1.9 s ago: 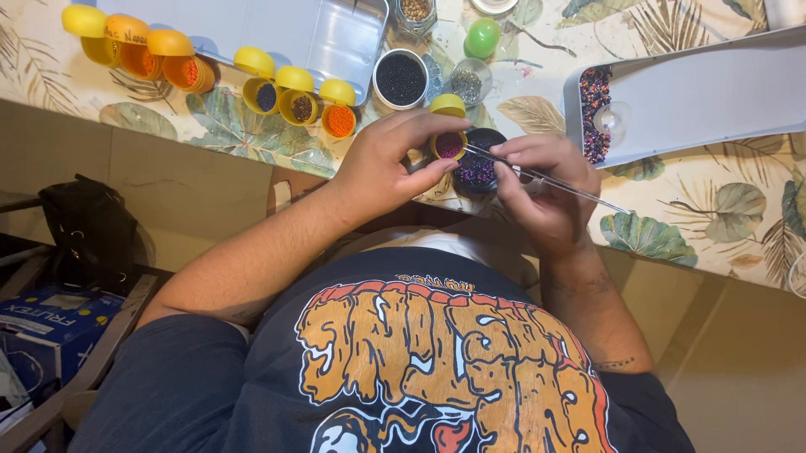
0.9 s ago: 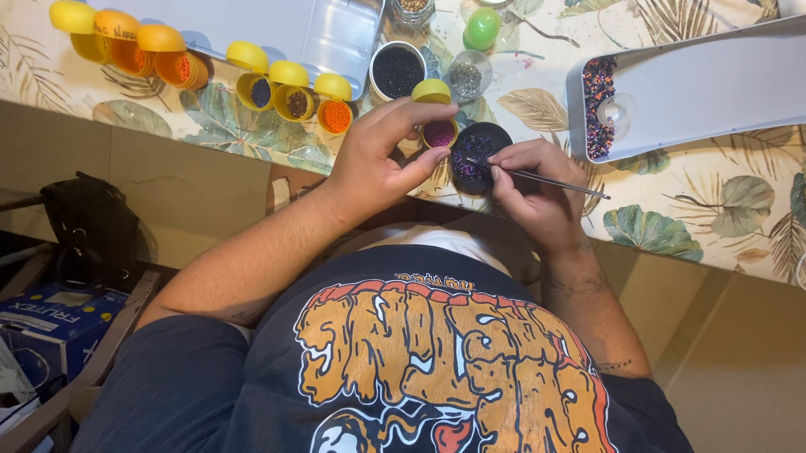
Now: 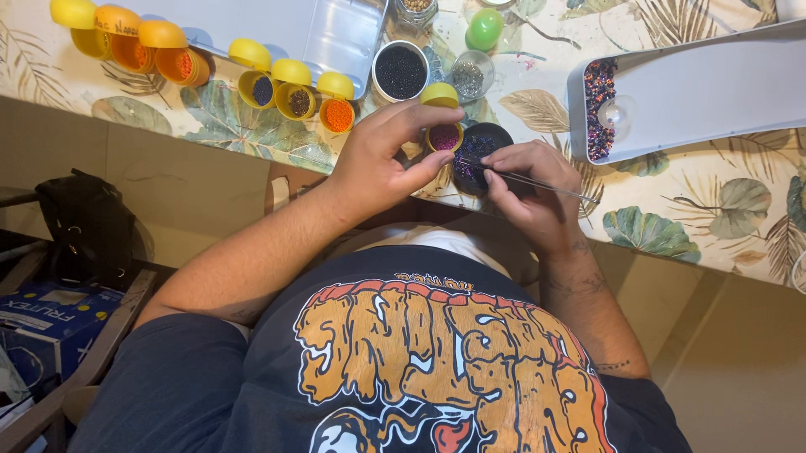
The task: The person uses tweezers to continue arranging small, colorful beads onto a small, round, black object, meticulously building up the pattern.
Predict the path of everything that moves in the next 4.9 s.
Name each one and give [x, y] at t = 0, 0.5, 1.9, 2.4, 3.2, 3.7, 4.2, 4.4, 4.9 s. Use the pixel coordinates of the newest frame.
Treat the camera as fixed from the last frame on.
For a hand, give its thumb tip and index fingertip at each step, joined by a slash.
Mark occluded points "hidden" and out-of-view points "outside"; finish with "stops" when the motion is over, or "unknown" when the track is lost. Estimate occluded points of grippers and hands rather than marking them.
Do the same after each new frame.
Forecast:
long metal tweezers: [530, 180] [570, 181] [536, 179] [536, 178] [549, 177] [554, 169] [530, 158] [519, 165] [527, 159]
right hand: [483, 169]/[494, 168] [508, 164]/[527, 165] [489, 166]/[500, 169] [487, 168]/[499, 170] [491, 161]/[512, 161] [523, 158]/[512, 144] [467, 208]/[508, 153] [471, 201]/[496, 162] [468, 195]/[512, 158]

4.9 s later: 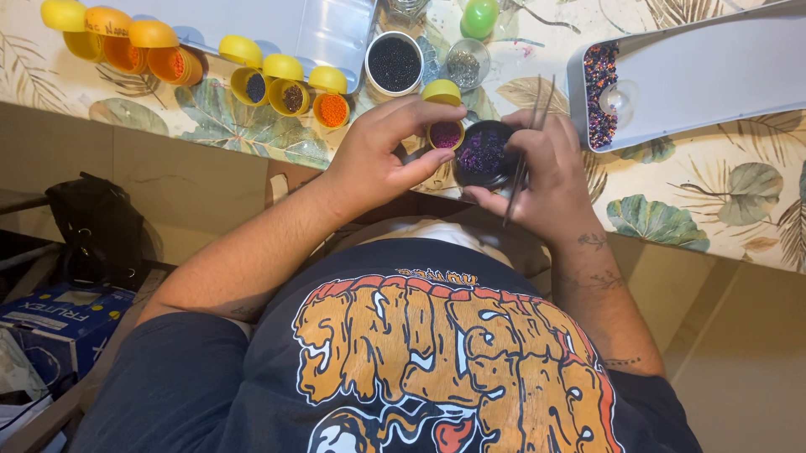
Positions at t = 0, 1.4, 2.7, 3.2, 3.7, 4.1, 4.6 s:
long metal tweezers: [526, 150] [590, 155] [562, 156] [580, 164] [575, 151] [563, 152] [560, 152]
right hand: [467, 188]/[511, 149] [542, 147]/[566, 147] [526, 147]/[541, 146] [531, 155]/[556, 153] [529, 145]/[549, 144] [526, 143]/[540, 145] [522, 144]/[536, 145]

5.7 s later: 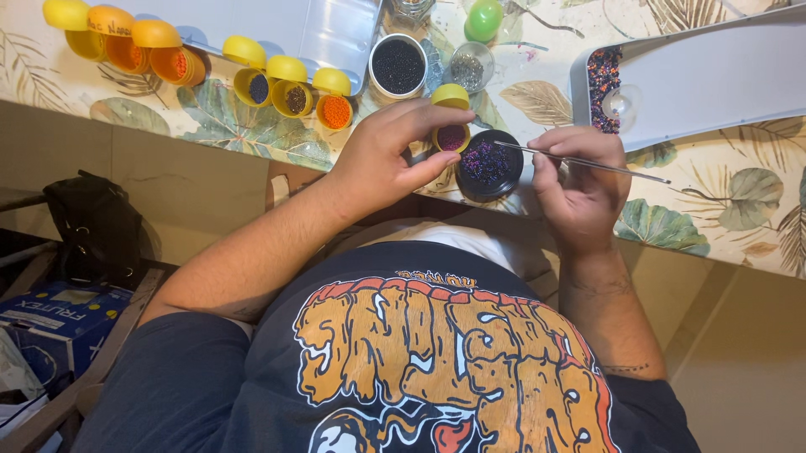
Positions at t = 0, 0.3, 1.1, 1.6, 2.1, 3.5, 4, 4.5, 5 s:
long metal tweezers: [582, 162] [568, 164] [566, 159] [567, 158] [567, 158] [589, 164] [582, 161] [564, 161] [562, 162]
right hand: [539, 152]/[557, 154] [528, 155]/[543, 157] [526, 153]/[541, 150] [528, 152]/[543, 148] [526, 152]/[541, 150] [532, 156]/[560, 154] [536, 154]/[556, 155] [520, 156]/[536, 157] [520, 155]/[536, 156]

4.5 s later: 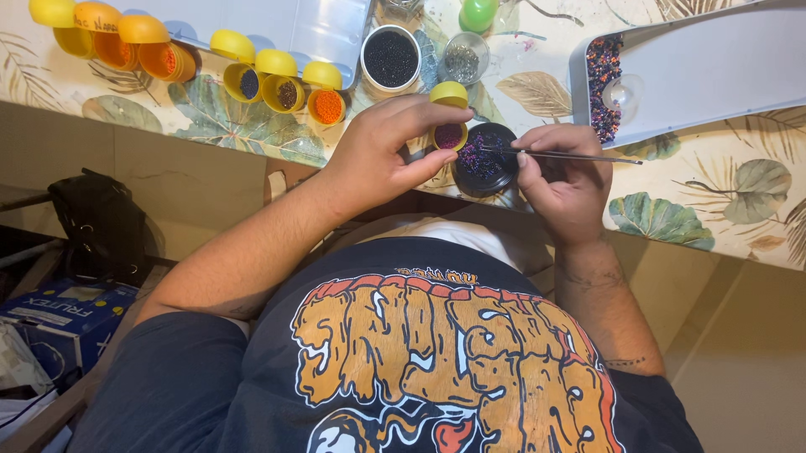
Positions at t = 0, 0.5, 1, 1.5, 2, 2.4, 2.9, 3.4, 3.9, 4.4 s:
long metal tweezers: [563, 155] [561, 156] [559, 163] [568, 162] [567, 163] [568, 160] [562, 158] [570, 170] [573, 152] [564, 147]

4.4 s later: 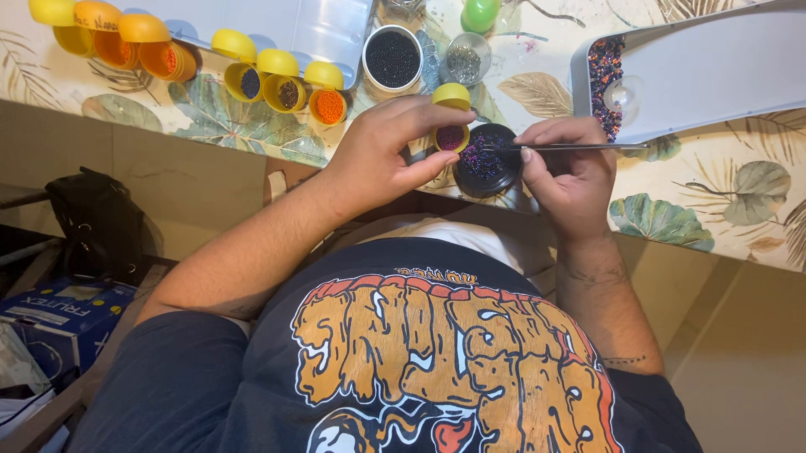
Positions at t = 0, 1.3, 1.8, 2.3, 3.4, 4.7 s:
long metal tweezers: [565, 147] [576, 156] [565, 160] [560, 163] [581, 162] [555, 159]
left hand: [461, 154]/[473, 114] [462, 153]/[474, 113] [460, 150]/[472, 110] [455, 146]/[467, 104] [460, 143]/[469, 98] [458, 149]/[470, 108]
right hand: [522, 145]/[540, 143] [530, 150]/[551, 147] [514, 148]/[539, 148] [522, 151]/[539, 151] [534, 150]/[555, 152] [516, 148]/[535, 149]

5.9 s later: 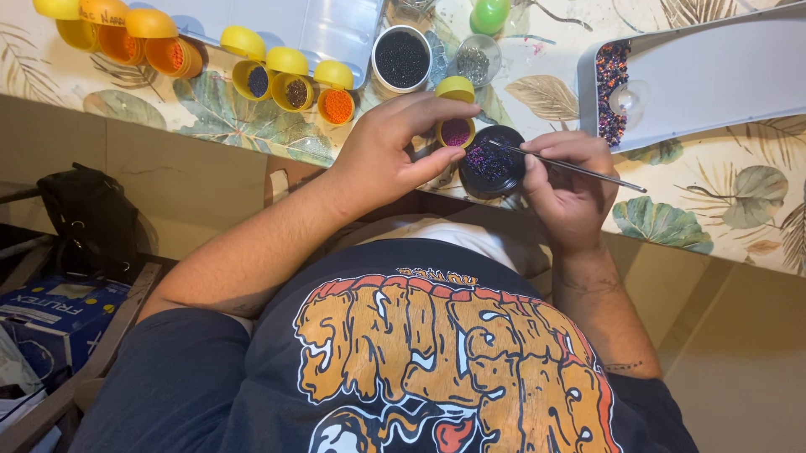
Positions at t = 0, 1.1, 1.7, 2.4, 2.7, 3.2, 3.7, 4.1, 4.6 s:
right hand: [526, 150]/[544, 156] [520, 152]/[538, 155] [511, 162]/[539, 161] [525, 149]/[539, 156] [521, 149]/[536, 153] [521, 150]/[537, 155] [517, 151]/[533, 154] stops

